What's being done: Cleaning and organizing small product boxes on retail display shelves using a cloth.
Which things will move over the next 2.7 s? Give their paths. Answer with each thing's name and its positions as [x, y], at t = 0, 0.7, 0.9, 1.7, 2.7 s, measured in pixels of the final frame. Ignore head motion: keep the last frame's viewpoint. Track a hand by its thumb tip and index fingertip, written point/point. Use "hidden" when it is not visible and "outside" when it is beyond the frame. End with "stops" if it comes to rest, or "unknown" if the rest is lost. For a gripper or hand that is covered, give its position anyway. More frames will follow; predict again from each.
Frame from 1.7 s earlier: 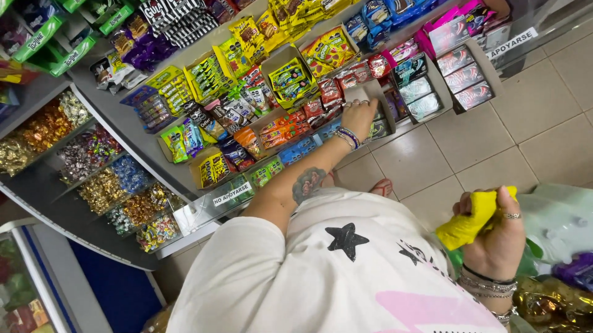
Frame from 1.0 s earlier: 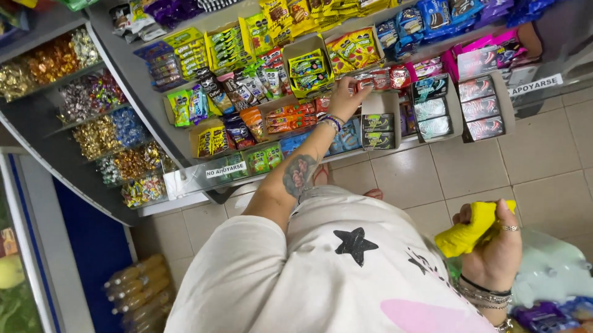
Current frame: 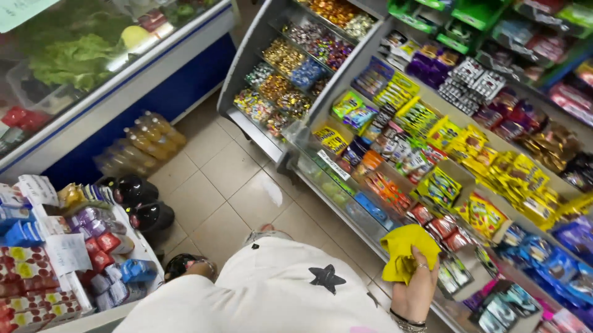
yellow cloth: [408, 252] [217, 104] [171, 55] outside outside
left hand: [247, 252]/[251, 250] [195, 113]/[207, 113] [168, 58]/[168, 46] outside outside
right hand: [415, 250]/[438, 255] [227, 81]/[227, 80] [173, 42]/[174, 50] outside outside

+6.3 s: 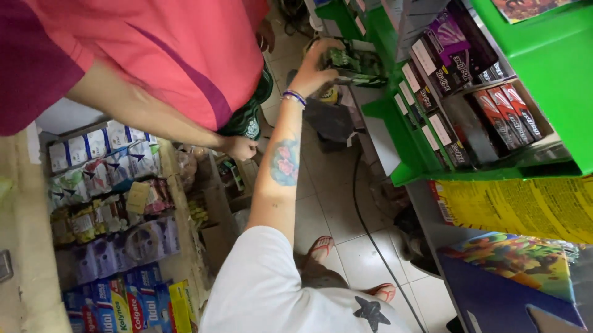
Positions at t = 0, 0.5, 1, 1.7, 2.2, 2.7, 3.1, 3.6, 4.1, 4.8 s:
full green-and-black gum display box: [357, 65] [335, 165] hidden outside outside outside outside outside outside outside
left hand: [332, 74]/[341, 50] [296, 189]/[303, 153] unknown

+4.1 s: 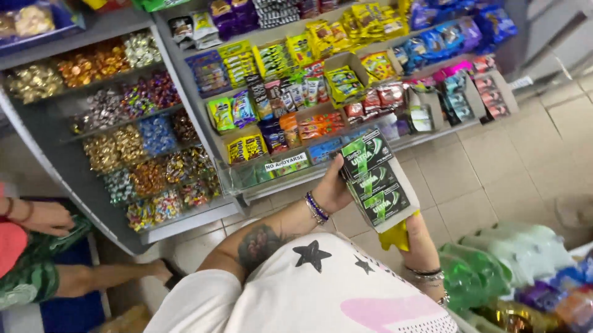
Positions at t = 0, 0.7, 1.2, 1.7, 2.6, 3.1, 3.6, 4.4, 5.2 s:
yellow cloth: [396, 237] [429, 61] [465, 39] [434, 53] [434, 115] [462, 117] [480, 124] [489, 122] [410, 138]
full green-and-black gum display box: [377, 179] [397, 106] [405, 98] [400, 92] [400, 122] [428, 125] [444, 131] [452, 120] [353, 133]
left hand: [340, 157]/[370, 151] [371, 62]/[400, 63] [377, 54]/[397, 70] [386, 59]/[388, 44] [382, 138]/[394, 103] [396, 155]/[433, 117] [402, 179]/[463, 130] [444, 131]/[459, 90] [352, 134]/[332, 126]
right hand: [413, 212]/[390, 200] [424, 69]/[419, 55] [450, 53]/[456, 26] [423, 86]/[416, 45] [434, 90]/[422, 93] [462, 90]/[449, 93] [483, 96]/[472, 100] [493, 101]/[474, 100] [408, 145]/[415, 133]

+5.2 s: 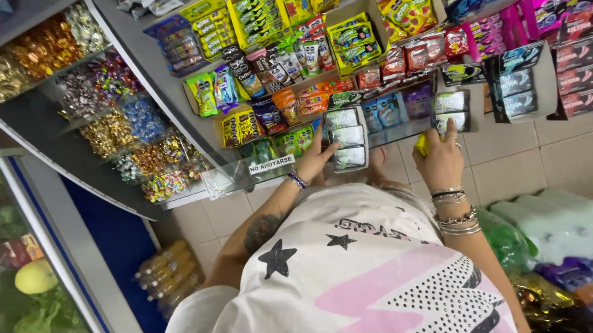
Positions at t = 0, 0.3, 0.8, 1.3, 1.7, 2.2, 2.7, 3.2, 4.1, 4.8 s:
yellow cloth: [423, 144] [446, 137] [462, 158] [481, 152] [427, 162] [308, 188] [388, 168] [463, 168] [560, 180] [472, 176]
full green-and-black gum display box: [346, 137] [347, 133] [350, 136] [332, 133] [304, 154] [302, 150] [302, 150] [302, 150] [304, 153] [305, 158]
half-empty green-and-black gum display box: [456, 105] [463, 96] [478, 109] stops
green-and-black Ultra gum pack: hidden hidden hidden hidden hidden [326, 158] [378, 181] [415, 168] [415, 133] [415, 133]
left hand: [342, 143]/[323, 123] [342, 144]/[325, 128] [343, 144]/[346, 130] [317, 149]/[321, 123] [295, 170]/[292, 145] [323, 194]/[303, 169] [355, 212]/[346, 183] [390, 180]/[397, 154] [318, 177]/[310, 158] [309, 184]/[299, 163]
right hand: [418, 152]/[430, 138] [441, 145]/[454, 130] [453, 155]/[470, 146] [467, 149]/[479, 134] [411, 161]/[429, 143] [311, 187]/[306, 175] [412, 169]/[380, 151] [447, 169]/[450, 157] [559, 173]/[558, 149] [482, 187]/[480, 156]

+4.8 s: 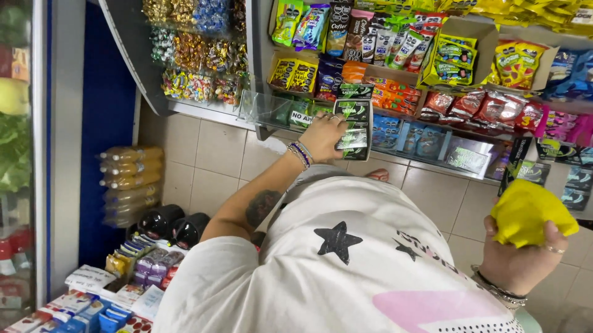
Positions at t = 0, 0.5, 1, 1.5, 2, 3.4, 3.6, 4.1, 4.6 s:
yellow cloth: [530, 214] [463, 166] [483, 200] [453, 214] [512, 215] [456, 181] [453, 180] [456, 161] [460, 177]
green-and-black Ultra gum pack: [353, 138] [446, 141] [462, 192] [481, 212] [439, 159] [435, 146] [424, 154] [430, 150] [446, 158]
left hand: [341, 152]/[345, 128] [428, 168]/[438, 129] [450, 208]/[475, 175] [447, 214]/[483, 187] [415, 160]/[436, 138] [415, 148]/[432, 133] [410, 146]/[433, 137] [416, 160]/[439, 131] [430, 170]/[455, 146]
right hand: [545, 225]/[543, 202] [467, 178]/[464, 158] [494, 210]/[477, 188] [510, 213]/[465, 189] [522, 203]/[517, 204] [451, 187]/[468, 159] [451, 188]/[464, 160] [450, 169]/[472, 149] [455, 180]/[476, 168]

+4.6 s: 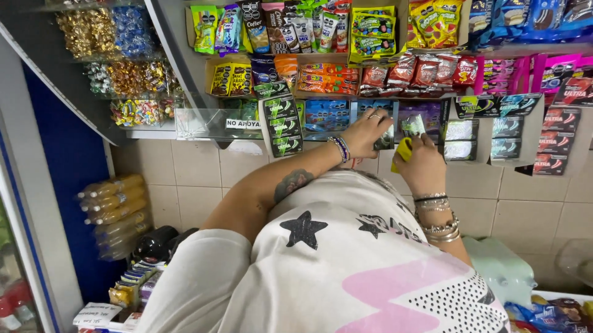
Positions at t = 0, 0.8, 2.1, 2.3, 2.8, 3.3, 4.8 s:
yellow cloth: [402, 153] [410, 151] [294, 136] [296, 136] [307, 133] [324, 139] [270, 163]
full green-and-black gum display box: [282, 123] [282, 123] [276, 116] [276, 118] [284, 119] [297, 126] [237, 148]
left hand: [376, 151]/[392, 123] [340, 127]/[336, 124] [275, 135]/[273, 123] [273, 135]/[271, 122] [281, 136]/[279, 124] [287, 134]/[289, 130] [274, 176]/[262, 145]
right hand: [398, 157]/[416, 140] [403, 149]/[412, 138] [287, 145]/[293, 128] [292, 139]/[297, 124] [301, 137]/[307, 123] [321, 144]/[320, 133] [279, 164]/[254, 160]

